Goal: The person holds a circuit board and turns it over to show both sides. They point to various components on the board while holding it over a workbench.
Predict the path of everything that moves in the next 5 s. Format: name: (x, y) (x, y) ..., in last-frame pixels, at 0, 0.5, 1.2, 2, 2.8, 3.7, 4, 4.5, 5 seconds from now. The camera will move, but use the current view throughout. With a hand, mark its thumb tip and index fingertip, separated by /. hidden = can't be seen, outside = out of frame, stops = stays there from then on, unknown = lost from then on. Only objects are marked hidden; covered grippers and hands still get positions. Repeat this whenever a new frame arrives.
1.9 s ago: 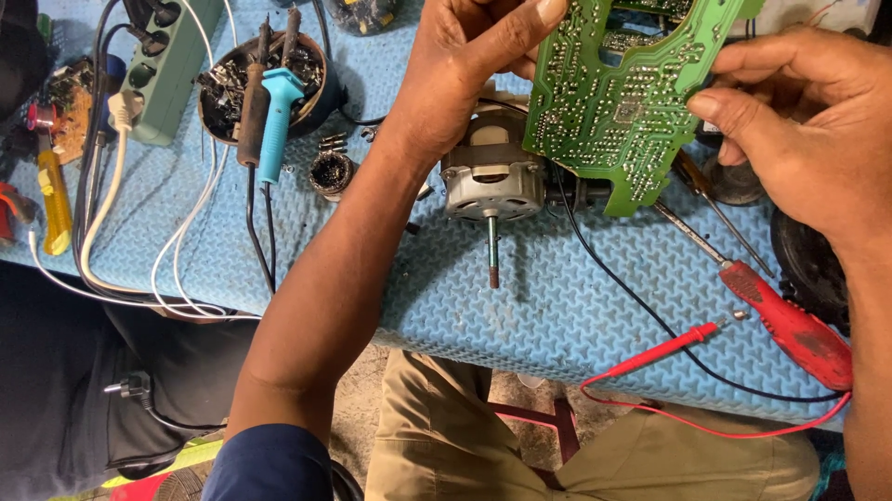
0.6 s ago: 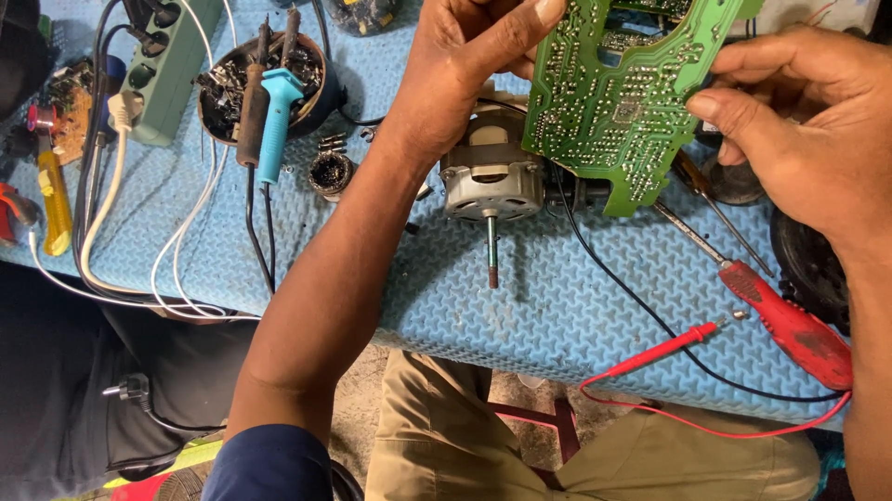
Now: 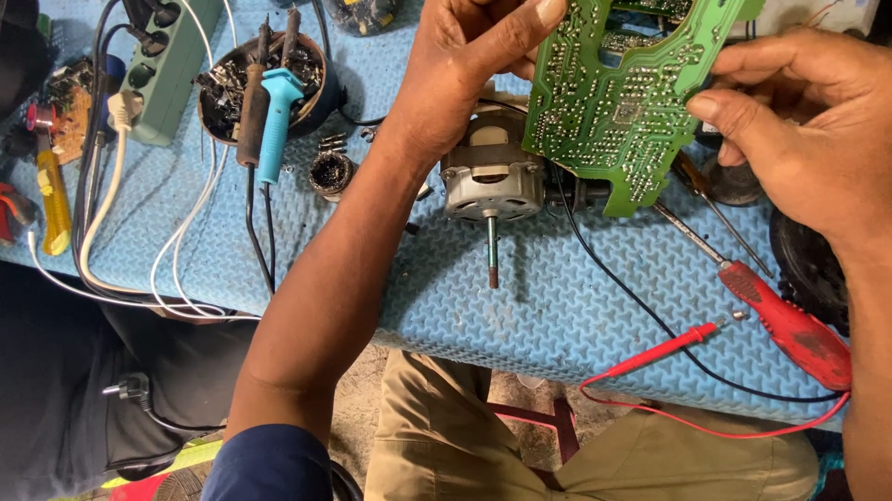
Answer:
left hand: (548, 18)/outside (547, 18)/outside (548, 18)/outside (546, 22)/outside (547, 18)/outside outside/(557, 21) (530, 10)/(548, 7) (536, 13)/(546, 19) (532, 17)/(542, 15)

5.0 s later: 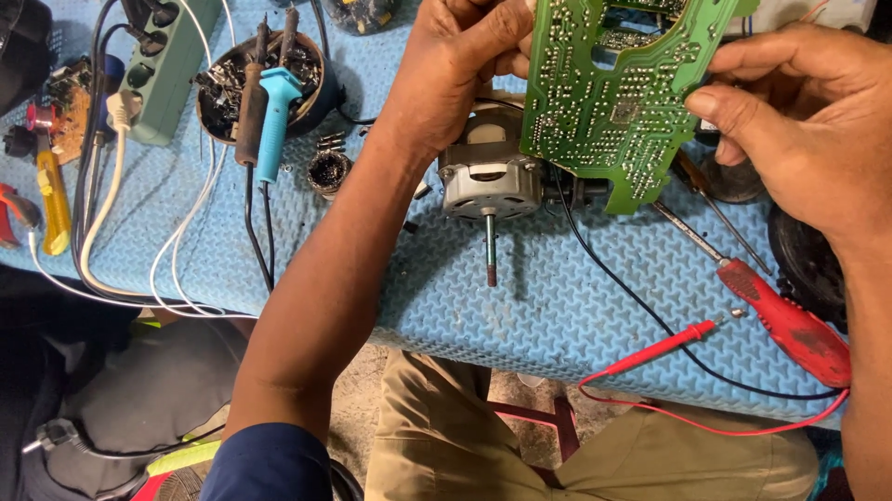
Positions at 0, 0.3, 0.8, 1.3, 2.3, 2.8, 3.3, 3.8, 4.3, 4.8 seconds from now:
left hand: (529, 15)/(540, 12) (534, 16)/(550, 4) (532, 18)/(545, 7) (532, 19)/(542, 9) (542, 17)/outside (540, 16)/outside (536, 17)/outside (534, 22)/outside (536, 19)/(551, 4) (536, 19)/outside
right hand: (696, 94)/(713, 62) (696, 96)/(714, 63) (695, 96)/(710, 60) (696, 95)/(711, 62) (696, 97)/(710, 61) (696, 98)/(713, 60) (701, 101)/(714, 63) (706, 116)/(724, 74) (703, 133)/(719, 85) (702, 125)/(720, 84)

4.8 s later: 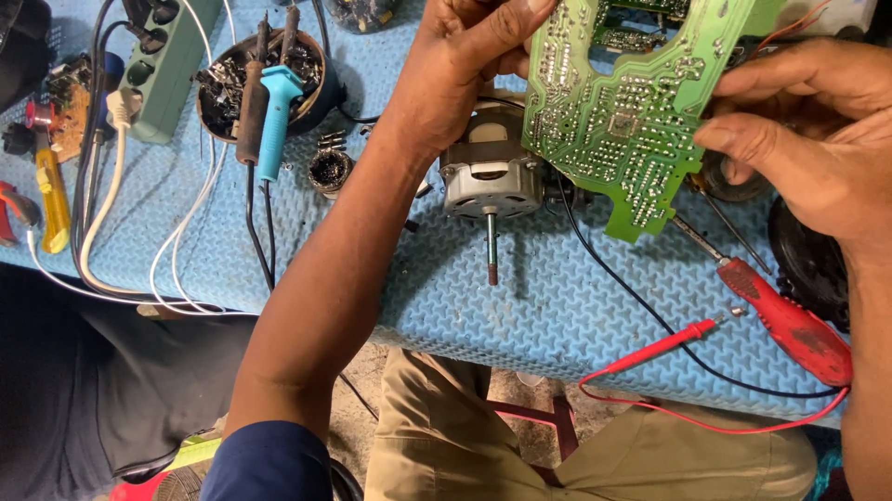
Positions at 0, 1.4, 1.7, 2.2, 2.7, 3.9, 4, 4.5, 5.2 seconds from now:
green circuit board: (622, 95) (624, 67) (627, 60) (635, 41) (639, 10) (617, 27) (618, 26) (618, 29) (616, 34)
left hand: (539, 17)/outside outside outside outside (554, 13)/outside (542, 10)/outside (545, 14)/outside (545, 19)/outside (543, 22)/outside
right hand: (703, 124)/(721, 83) (698, 84)/(708, 53) (706, 79)/(719, 51) (687, 84)/(716, 20) (629, 123)/(650, 49) (632, 134)/(645, 62) (630, 133)/(645, 62) (632, 137)/(645, 68) (639, 133)/(646, 73)

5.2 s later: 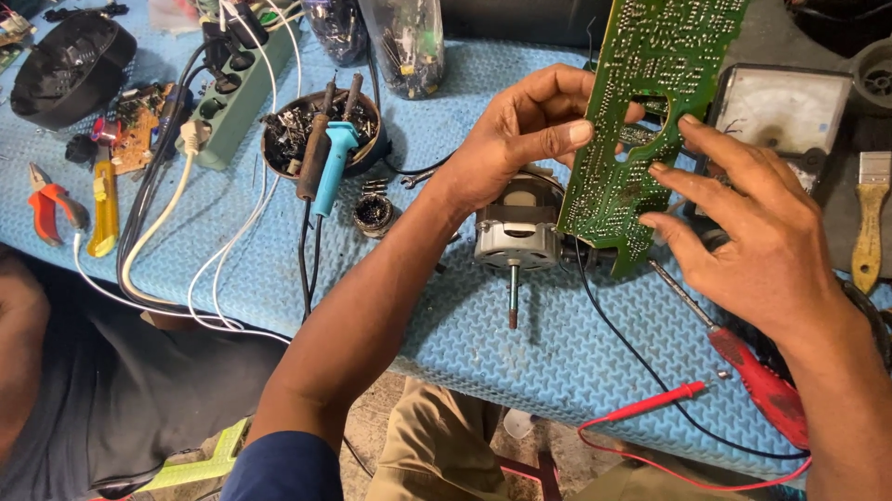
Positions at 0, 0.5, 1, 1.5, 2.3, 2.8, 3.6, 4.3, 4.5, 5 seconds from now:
green circuit board: (638, 143) (638, 145) (637, 144) (638, 145) (637, 146) (638, 146) (637, 119) (646, 116) stops
left hand: (588, 133)/(613, 101) (588, 133)/(611, 104) (588, 131)/(613, 100) (588, 132)/(615, 98) (586, 132)/(611, 103) (584, 133)/(612, 100) (558, 98)/(580, 57) (561, 93)/(563, 41) (562, 93)/(564, 38) (562, 89)/(575, 59)
right hand: (649, 216)/(658, 171) (649, 211)/(659, 174) (650, 208)/(658, 181) (651, 204)/(659, 185) (653, 198)/(659, 186) (653, 202)/(660, 184) (675, 196)/(705, 148) (689, 191)/(721, 160) stops

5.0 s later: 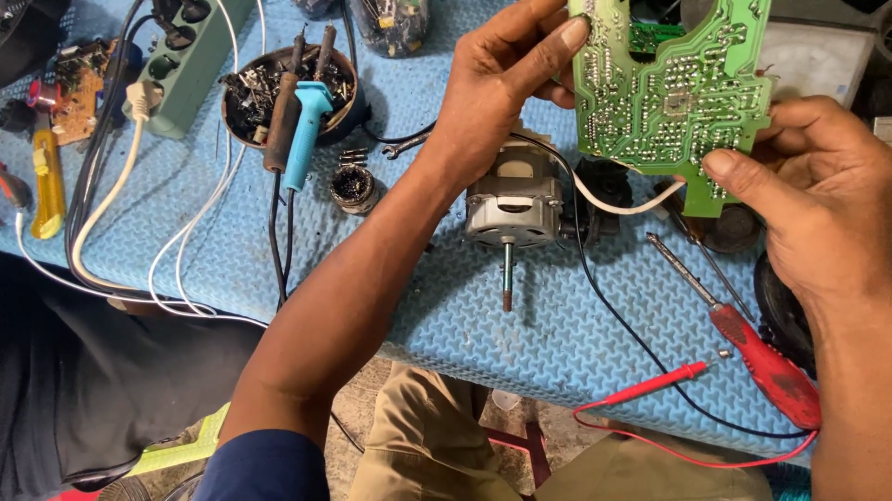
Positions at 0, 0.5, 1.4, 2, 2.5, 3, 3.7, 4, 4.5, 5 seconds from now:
left hand: (576, 40)/(592, 3) (574, 41)/(592, 21) (579, 43)/(583, 56) (576, 46)/(588, 50) (576, 46)/(586, 53) (576, 45)/(587, 54) (575, 46)/(590, 42) (577, 45)/(592, 41) (577, 49)/(591, 47) (577, 45)/(589, 49)

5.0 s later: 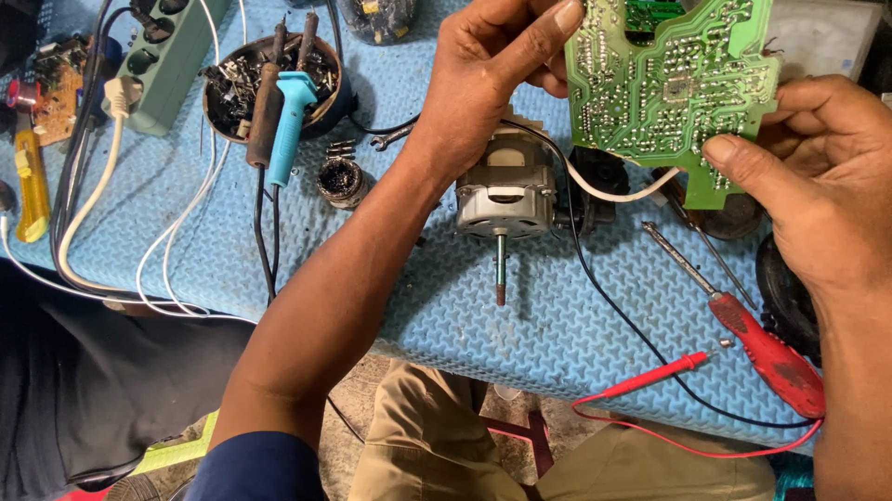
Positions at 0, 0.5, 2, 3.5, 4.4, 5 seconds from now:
left hand: (567, 24)/(580, 28) (565, 29)/(585, 10) (568, 27)/(582, 31) (567, 26)/(582, 19) stops

